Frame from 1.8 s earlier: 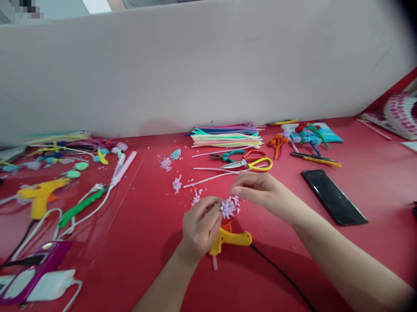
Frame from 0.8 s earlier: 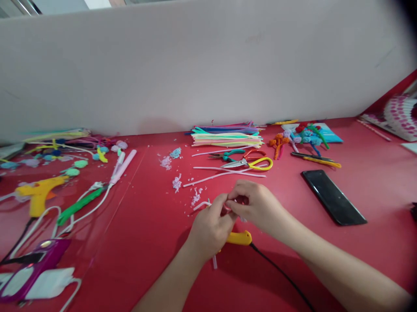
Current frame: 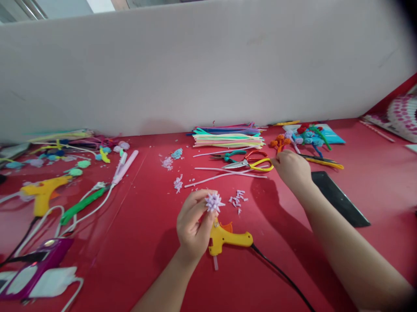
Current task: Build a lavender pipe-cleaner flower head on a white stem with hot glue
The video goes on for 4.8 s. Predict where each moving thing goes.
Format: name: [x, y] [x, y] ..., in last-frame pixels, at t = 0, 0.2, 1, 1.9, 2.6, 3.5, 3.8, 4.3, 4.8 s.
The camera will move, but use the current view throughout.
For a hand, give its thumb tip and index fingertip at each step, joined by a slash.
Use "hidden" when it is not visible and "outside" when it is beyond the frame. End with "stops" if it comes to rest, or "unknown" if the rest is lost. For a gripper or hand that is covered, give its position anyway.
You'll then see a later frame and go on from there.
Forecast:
lavender pipe-cleaner flower on white stem: [214, 202] [214, 202] [213, 200] [210, 195] [211, 193] [220, 204] [221, 206] [221, 206] [220, 200]
left hand: [211, 208]/[218, 215] [211, 207]/[217, 213] [209, 206]/[215, 210] [213, 200]/[216, 202] [214, 199]/[218, 201] [215, 210]/[223, 211] [213, 211]/[222, 211] [214, 212]/[224, 212] [221, 203]/[223, 215]
right hand: [273, 160]/[272, 163] [259, 167]/[255, 162] [238, 186]/[240, 199] [242, 181]/[240, 178] [249, 175]/[250, 182] [231, 208]/[231, 213] [230, 207]/[230, 213] [229, 208]/[229, 214] [233, 199]/[227, 199]

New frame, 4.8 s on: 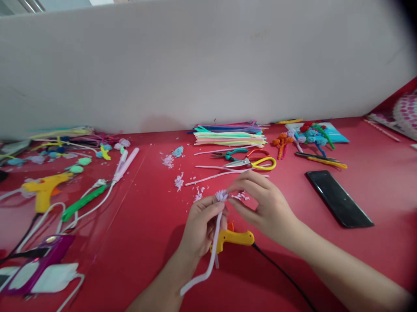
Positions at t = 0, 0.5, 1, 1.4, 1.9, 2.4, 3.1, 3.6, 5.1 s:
lavender pipe-cleaner flower on white stem: [222, 198] [222, 200] [223, 196] [224, 193] [203, 182] [201, 182] [211, 186] [212, 186] [206, 185]
yellow hot glue gun: [227, 237] [227, 237] [227, 237] [227, 237] [216, 234] [246, 212] [246, 214] [246, 214] [223, 232]
left hand: [222, 202]/[224, 214] [226, 204]/[227, 216] [224, 201]/[227, 213] [224, 198]/[227, 203] [205, 186]/[207, 188] [201, 185]/[204, 192] [213, 191]/[213, 199] [213, 192]/[214, 199] [206, 190]/[209, 196]
right hand: [235, 198]/[229, 198] [233, 198]/[231, 202] [237, 189]/[232, 190] [241, 186]/[233, 187] [230, 241]/[221, 233] [237, 217]/[243, 218] [236, 220]/[244, 223] [235, 220]/[244, 223] [230, 238]/[228, 230]

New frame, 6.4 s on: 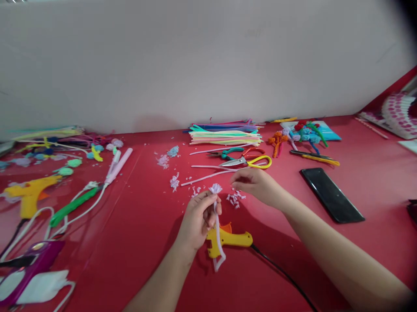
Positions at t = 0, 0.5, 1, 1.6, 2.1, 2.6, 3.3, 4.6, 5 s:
lavender pipe-cleaner flower on white stem: [216, 191] [219, 192] [221, 193] [220, 193] [220, 194] [220, 194] [214, 208] stops
small lavender pipe-cleaner petal: [233, 188] [224, 196] [224, 196] [224, 195] [224, 195] hidden hidden hidden hidden
left hand: [216, 195]/[218, 203] [220, 197]/[219, 206] [224, 198]/[221, 209] [224, 198]/[220, 209] [225, 199]/[221, 211] [221, 199]/[219, 208] [208, 215]/[215, 211] stops
right hand: [234, 184]/[231, 187] [228, 194]/[231, 197] [232, 196]/[231, 198] [231, 194]/[233, 199] [231, 196]/[233, 201] [230, 194]/[228, 190] [224, 207]/[223, 215] [225, 211]/[224, 216] [224, 212]/[224, 216]

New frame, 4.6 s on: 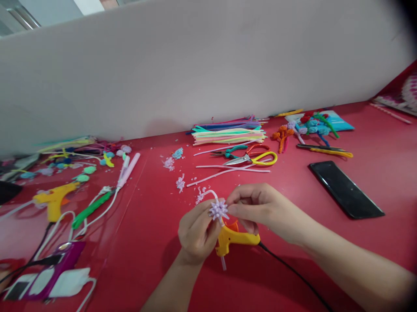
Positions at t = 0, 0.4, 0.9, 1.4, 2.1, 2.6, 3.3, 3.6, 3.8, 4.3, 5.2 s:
lavender pipe-cleaner flower on white stem: [219, 210] [218, 210] [219, 195] [253, 168] [249, 172] [248, 172] [250, 172] [251, 173] [250, 173] [250, 173] [253, 170]
left hand: [214, 215]/[220, 212] [214, 215]/[221, 211] [222, 202]/[224, 208] [252, 177]/[252, 187] [253, 177]/[254, 187] [253, 179]/[252, 190] [256, 181]/[251, 192] [256, 180]/[252, 193] [255, 181]/[252, 194] [255, 181]/[251, 193] [254, 180]/[259, 187]
right hand: [227, 211]/[227, 215] [226, 212]/[227, 216] [240, 192]/[239, 195] [273, 169]/[265, 165] [262, 172]/[256, 174] [263, 172]/[258, 173] [265, 173]/[261, 175] [267, 174]/[261, 176] [266, 173]/[261, 177] [268, 174]/[262, 177] [263, 165]/[256, 162]

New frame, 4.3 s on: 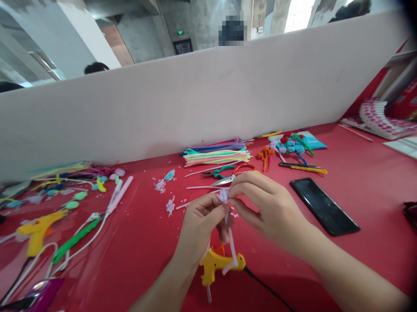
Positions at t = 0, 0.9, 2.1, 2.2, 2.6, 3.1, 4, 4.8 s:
lavender pipe-cleaner flower on white stem: [223, 198] [226, 195] [189, 221] [188, 220] [188, 216] [206, 219] [208, 222] [209, 222]
yellow hot glue gun: [218, 263] [218, 263] [208, 260] [207, 260] [239, 229] [245, 256] stops
left hand: [229, 205]/[226, 216] [228, 204]/[233, 210] [192, 226]/[196, 221] [187, 226]/[190, 222] [190, 221]/[191, 226] [208, 226]/[209, 232] stops
right hand: [236, 199]/[231, 202] [234, 191]/[227, 188] [223, 269]/[215, 259] [224, 269]/[217, 259] [242, 235]/[240, 231] [241, 258]/[241, 256] [238, 258]/[248, 263] [239, 259]/[250, 265]

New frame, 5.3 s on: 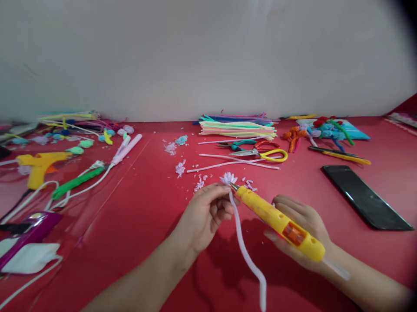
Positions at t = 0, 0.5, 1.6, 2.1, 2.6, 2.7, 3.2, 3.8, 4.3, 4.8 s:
lavender pipe-cleaner flower on white stem: [229, 181] [227, 179] [222, 177] [227, 180] [231, 183] [232, 182] [232, 184] [228, 182] [230, 194] [230, 195]
yellow hot glue gun: [280, 223] [275, 219] [242, 238] stops
small lavender pipe-cleaner petal: hidden hidden hidden [240, 177] [235, 186] [235, 186] [236, 187] [238, 185] [241, 197] [242, 198]
left hand: [227, 189]/[231, 192] [229, 187]/[229, 192] [223, 183]/[225, 188] [227, 187]/[229, 193] [233, 190]/[235, 199] [233, 190]/[234, 199] [234, 191]/[235, 200] [228, 191]/[229, 194] [229, 202]/[233, 203] [224, 201]/[232, 205]
right hand: [266, 225]/[280, 233] [264, 221]/[275, 229] [240, 178]/[239, 174] [247, 176]/[240, 178] [240, 185]/[240, 187] [240, 185]/[240, 188] [241, 185]/[242, 187] [242, 183]/[242, 193] [241, 198]/[242, 206] [241, 197]/[243, 206]

